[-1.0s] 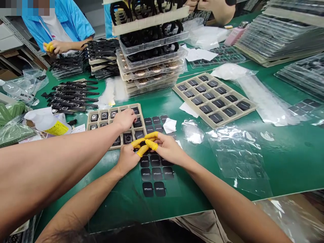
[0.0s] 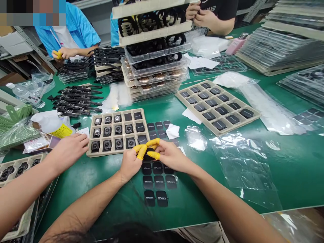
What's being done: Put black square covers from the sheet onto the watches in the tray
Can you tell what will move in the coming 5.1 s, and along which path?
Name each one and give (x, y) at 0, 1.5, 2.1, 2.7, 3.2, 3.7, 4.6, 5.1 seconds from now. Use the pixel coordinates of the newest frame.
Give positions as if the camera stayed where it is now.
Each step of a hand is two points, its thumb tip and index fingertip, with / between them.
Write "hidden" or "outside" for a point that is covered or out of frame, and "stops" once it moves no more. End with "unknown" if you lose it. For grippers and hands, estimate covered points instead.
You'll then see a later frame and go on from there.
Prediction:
black smartwatch body: (149, 151) (128, 118) stops
black smartwatch body: (129, 129) (127, 126) (125, 127) (148, 150) (148, 153) (147, 150) (145, 153) (144, 153)
small white wiping cloth: (173, 132) (173, 132) (173, 132) (173, 132) (173, 132) (173, 132) (150, 150) (147, 152)
left hand: (130, 141)/(136, 144) (145, 154)/(151, 152) (146, 155)/(151, 153) (155, 161)/(146, 141) (154, 160)/(150, 145) (153, 156)/(146, 142) (151, 158)/(148, 144) (152, 159)/(148, 144)
right hand: (150, 153)/(148, 147) (129, 129)/(129, 126) (128, 129)/(128, 124) (151, 149)/(151, 147) unknown

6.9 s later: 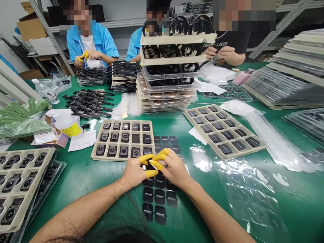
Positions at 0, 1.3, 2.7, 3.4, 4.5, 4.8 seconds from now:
black smartwatch body: (150, 165) (152, 162) (155, 165) (154, 165) (140, 138) (136, 137)
small white wiping cloth: (156, 163) (166, 153) (180, 145) stops
black square cover with white logo: hidden hidden (156, 164) (155, 164) (140, 138) (136, 137)
left hand: (157, 173)/(155, 157) (157, 170)/(154, 154) (157, 173)/(157, 156) (157, 173)/(156, 156) (157, 169)/(159, 170) (158, 176)/(161, 178)
right hand: (155, 162)/(154, 163) (166, 150)/(165, 150) (158, 162)/(161, 160) (156, 161)/(159, 160) (143, 133)/(144, 132) (141, 150)/(140, 149)

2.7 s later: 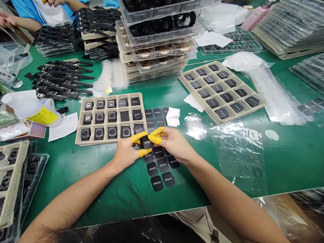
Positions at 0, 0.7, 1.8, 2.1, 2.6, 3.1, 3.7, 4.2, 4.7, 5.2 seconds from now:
black smartwatch body: (146, 142) (145, 142) (127, 116) (123, 115) stops
black smartwatch body: (126, 132) (126, 132) (126, 132) (125, 134) (135, 130) (147, 146) (146, 144) (144, 143) stops
small white wiping cloth: (173, 117) (173, 117) (173, 117) (173, 117) (173, 117) (173, 117) (173, 117) (173, 117) (145, 142) (144, 145)
black square cover with white logo: (147, 142) (146, 142) (127, 116) (123, 115) stops
left hand: (149, 150)/(147, 133) (148, 150)/(147, 133) (147, 147)/(150, 147) (149, 154)/(153, 155) (147, 152)/(142, 146) (151, 155)/(149, 136) (150, 153)/(148, 136) (150, 150)/(146, 135) stops
right hand: (147, 140)/(152, 137) (146, 139)/(150, 137) (130, 110)/(131, 108) (129, 129)/(128, 128) (135, 132)/(132, 127) (147, 146)/(148, 143) (146, 144)/(146, 144) (185, 117)/(187, 110) (147, 141)/(144, 141) (144, 139)/(144, 140)

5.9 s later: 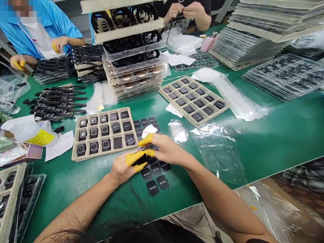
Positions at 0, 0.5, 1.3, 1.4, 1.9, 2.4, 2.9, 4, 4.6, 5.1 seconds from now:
black smartwatch body: (140, 159) (141, 161) (137, 154) (139, 155) (140, 155) (135, 150) (139, 152) (138, 152) (138, 152) (139, 141)
clear sheet of black square covers: (151, 162) (150, 161) (147, 154) (148, 155) (145, 156) stops
black square cover with white logo: hidden hidden hidden hidden (138, 143) (142, 142) (139, 152) (139, 152) (138, 151) (139, 141)
left hand: (144, 163)/(145, 154) (145, 165)/(148, 156) (142, 159)/(136, 147) (143, 161)/(139, 149) (143, 162)/(141, 149) (141, 156)/(136, 142) (141, 160)/(139, 144) (142, 160)/(140, 144) (144, 162)/(140, 145) (132, 147)/(138, 153)
right hand: (146, 149)/(139, 147) (147, 145)/(142, 145) (152, 141)/(144, 138) (150, 143)/(143, 140) (146, 141)/(143, 141) (145, 141)/(147, 139) (139, 148)/(140, 147) (141, 148)/(140, 146) (136, 153)/(138, 147) (137, 140)/(137, 136)

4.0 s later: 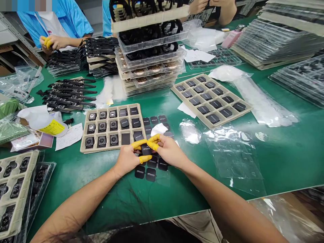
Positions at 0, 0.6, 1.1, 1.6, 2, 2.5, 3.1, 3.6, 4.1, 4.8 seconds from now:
black smartwatch body: (146, 149) (146, 149) (148, 138) (139, 138) (132, 138) (125, 138) stops
black smartwatch body: (114, 140) (114, 140) (114, 140) (111, 141) (111, 142) (145, 151) (141, 153) (142, 147) (140, 149) (136, 141)
black square cover with white logo: (146, 149) (146, 149) (148, 138) (139, 138) (132, 138) (125, 138) stops
left hand: (150, 158)/(148, 142) (152, 160)/(148, 142) (141, 143)/(145, 150) (148, 158)/(152, 158) (142, 156)/(146, 153) (152, 160)/(150, 148) (151, 161)/(150, 145) (149, 154)/(144, 139) (148, 155)/(144, 140) (143, 148)/(135, 135)
right hand: (150, 145)/(148, 144) (145, 150)/(146, 144) (146, 137)/(146, 133) (112, 138)/(115, 136) (108, 142)/(107, 136) (145, 144)/(147, 143) (143, 150)/(145, 150) (168, 122)/(170, 119) unknown

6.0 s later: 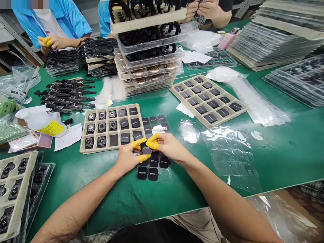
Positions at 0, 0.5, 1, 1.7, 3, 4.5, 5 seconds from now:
black smartwatch body: (146, 148) (146, 149) (145, 148) (144, 148) (113, 141) stops
black smartwatch body: (113, 125) (113, 125) (113, 125) (113, 125) (111, 127) (144, 145) (143, 148)
small white wiping cloth: (158, 130) (158, 130) (158, 130) (158, 130) (158, 130) (155, 131) (143, 145)
black square cover with white logo: (146, 148) (146, 149) (146, 148) (144, 148) (113, 141) stops
left hand: (148, 156)/(146, 140) (148, 156)/(146, 141) (148, 155)/(146, 140) (142, 146)/(146, 144) (139, 154)/(140, 157) (148, 153)/(143, 138) (148, 154)/(145, 138)
right hand: (147, 147)/(148, 144) (146, 147)/(147, 143) (147, 147)/(147, 143) (145, 147)/(143, 143) (109, 127)/(111, 121) (158, 128)/(156, 128) (145, 146)/(141, 147)

